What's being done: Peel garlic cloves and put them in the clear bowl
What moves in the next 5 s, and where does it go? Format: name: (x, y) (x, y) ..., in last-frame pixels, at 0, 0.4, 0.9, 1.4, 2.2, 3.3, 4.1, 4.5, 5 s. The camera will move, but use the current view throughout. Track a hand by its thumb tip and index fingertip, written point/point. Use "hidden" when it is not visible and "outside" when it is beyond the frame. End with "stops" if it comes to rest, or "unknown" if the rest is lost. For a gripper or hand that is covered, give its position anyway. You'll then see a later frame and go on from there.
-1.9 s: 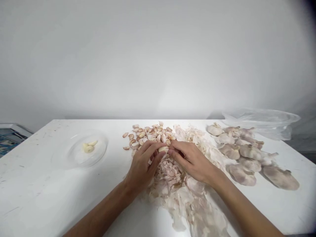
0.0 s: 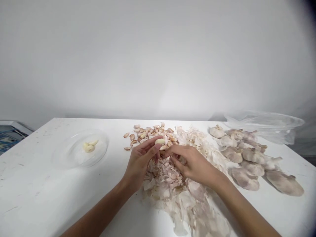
pale garlic clove: (160, 142) (166, 148) (165, 150) (166, 152) (166, 147) (169, 150) (167, 149) (168, 151) (172, 154)
left hand: (161, 144)/(162, 137) (168, 152)/(168, 145) (169, 156)/(165, 148) (171, 161)/(165, 152) (166, 148)/(169, 147) (169, 155)/(170, 148) (166, 153)/(168, 146) (164, 156)/(170, 149) (171, 157)/(173, 151)
right hand: (171, 159)/(165, 160) (170, 150)/(170, 154) (167, 154)/(169, 151) (171, 149)/(171, 149) (172, 148)/(174, 150) (170, 152)/(173, 153) (172, 152)/(169, 149) (176, 155)/(172, 157) (178, 153)/(178, 156)

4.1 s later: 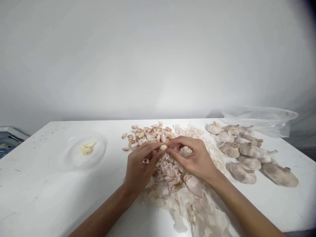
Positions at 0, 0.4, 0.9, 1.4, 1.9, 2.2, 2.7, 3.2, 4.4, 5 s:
pale garlic clove: (163, 147) (165, 150) (169, 152) (162, 148) (168, 155) (169, 156) (166, 151) (168, 154) (164, 147) (165, 150)
left hand: (163, 152)/(165, 145) (162, 155)/(167, 147) (169, 155)/(170, 149) (166, 153)/(162, 150) (170, 160)/(167, 156) (171, 160)/(170, 157) (167, 156)/(167, 150) (170, 158)/(170, 151) (166, 152)/(166, 146) (166, 154)/(166, 147)
right hand: (169, 150)/(166, 148) (173, 153)/(170, 156) (175, 151)/(175, 154) (168, 148)/(164, 146) (173, 158)/(171, 159) (173, 155)/(173, 157) (169, 151)/(168, 151) (171, 156)/(173, 156) (167, 151)/(167, 149) (168, 154)/(167, 152)

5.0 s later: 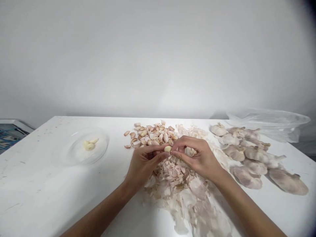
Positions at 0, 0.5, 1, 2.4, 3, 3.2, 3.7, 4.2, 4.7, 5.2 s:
pale garlic clove: (168, 149) (164, 144) (167, 148) (159, 140) (165, 144) (165, 145) (159, 141) (166, 145) (170, 151) (167, 147)
left hand: (170, 153)/(169, 147) (165, 146)/(168, 144) (169, 152)/(169, 145) (159, 141)/(160, 148) (168, 149)/(167, 141) (168, 150)/(166, 143) (157, 140)/(163, 137) (166, 149)/(166, 141) (169, 156)/(172, 148) (165, 152)/(167, 142)
right hand: (172, 154)/(170, 151) (171, 154)/(177, 162) (171, 152)/(170, 150) (167, 159)/(168, 161) (169, 149)/(169, 148) (170, 150)/(170, 151) (169, 150)/(169, 154) (170, 149)/(166, 148) (175, 155)/(176, 160) (174, 150)/(170, 150)

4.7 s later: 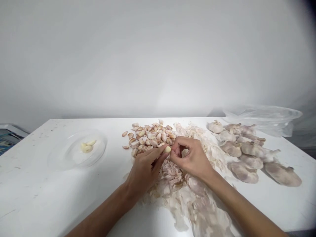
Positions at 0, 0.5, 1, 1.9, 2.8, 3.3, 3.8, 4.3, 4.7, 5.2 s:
pale garlic clove: (168, 149) (165, 146) (168, 151) (166, 149) (171, 154) (168, 149) (169, 154) (170, 152) (162, 143) (164, 144)
left hand: (167, 155)/(170, 146) (163, 151)/(165, 141) (163, 156)/(172, 144) (160, 154)/(168, 141) (164, 156)/(173, 148) (165, 153)/(170, 143) (164, 157)/(172, 148) (166, 154)/(171, 146) (162, 145)/(165, 142) (164, 147)/(164, 144)
right hand: (173, 154)/(175, 158) (172, 149)/(167, 149) (175, 153)/(172, 155) (171, 153)/(169, 149) (177, 158)/(178, 159) (172, 153)/(171, 152) (177, 158)/(173, 158) (174, 154)/(176, 156) (172, 147)/(168, 150) (169, 149)/(165, 145)

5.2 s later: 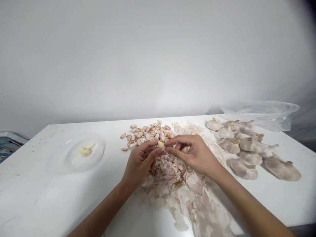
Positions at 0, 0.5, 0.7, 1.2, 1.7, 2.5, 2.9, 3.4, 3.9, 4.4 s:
pale garlic clove: (161, 145) (164, 150) (165, 153) (166, 153) (162, 147) (153, 140) (155, 142) (160, 144) (154, 148) hidden
left hand: (161, 148)/(162, 145) (164, 154)/(164, 152) (165, 156)/(165, 155) (165, 155)/(164, 155) (160, 151)/(164, 144) (153, 141)/(153, 141) (155, 142)/(158, 142) (159, 147)/(163, 136) (153, 145)/(161, 146) (146, 143)/(150, 155)
right hand: (166, 150)/(162, 145) (168, 153)/(169, 156) (168, 157)/(170, 158) (164, 157)/(168, 155) (165, 150)/(165, 146) (166, 149)/(166, 151) (162, 152)/(161, 146) (164, 151)/(163, 145) (158, 155)/(157, 152) (159, 155)/(155, 151)

